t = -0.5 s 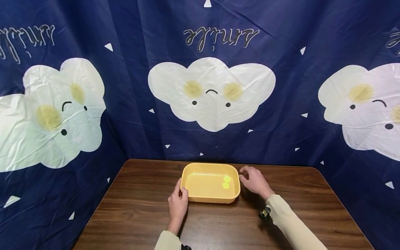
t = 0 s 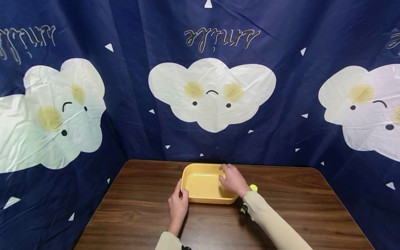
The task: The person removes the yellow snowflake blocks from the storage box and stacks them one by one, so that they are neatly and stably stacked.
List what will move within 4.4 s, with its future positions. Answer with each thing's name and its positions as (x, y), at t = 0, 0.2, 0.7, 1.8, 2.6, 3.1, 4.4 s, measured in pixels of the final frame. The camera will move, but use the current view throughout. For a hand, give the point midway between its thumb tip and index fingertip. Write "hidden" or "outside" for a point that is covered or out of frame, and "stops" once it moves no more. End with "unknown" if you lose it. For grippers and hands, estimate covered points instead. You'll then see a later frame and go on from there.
yellow snowflake block: hidden hidden hidden (218, 186) (215, 189) (216, 187) (251, 180)
right hand: (215, 174) (214, 176) (216, 183) (213, 186) (214, 189) (213, 184) (247, 179)

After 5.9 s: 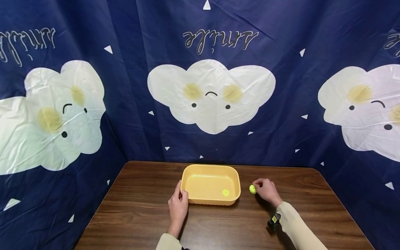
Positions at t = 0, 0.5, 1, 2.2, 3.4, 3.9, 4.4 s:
right hand: (250, 187) (250, 187) (248, 181) (215, 182) (218, 192) (218, 194) (214, 193)

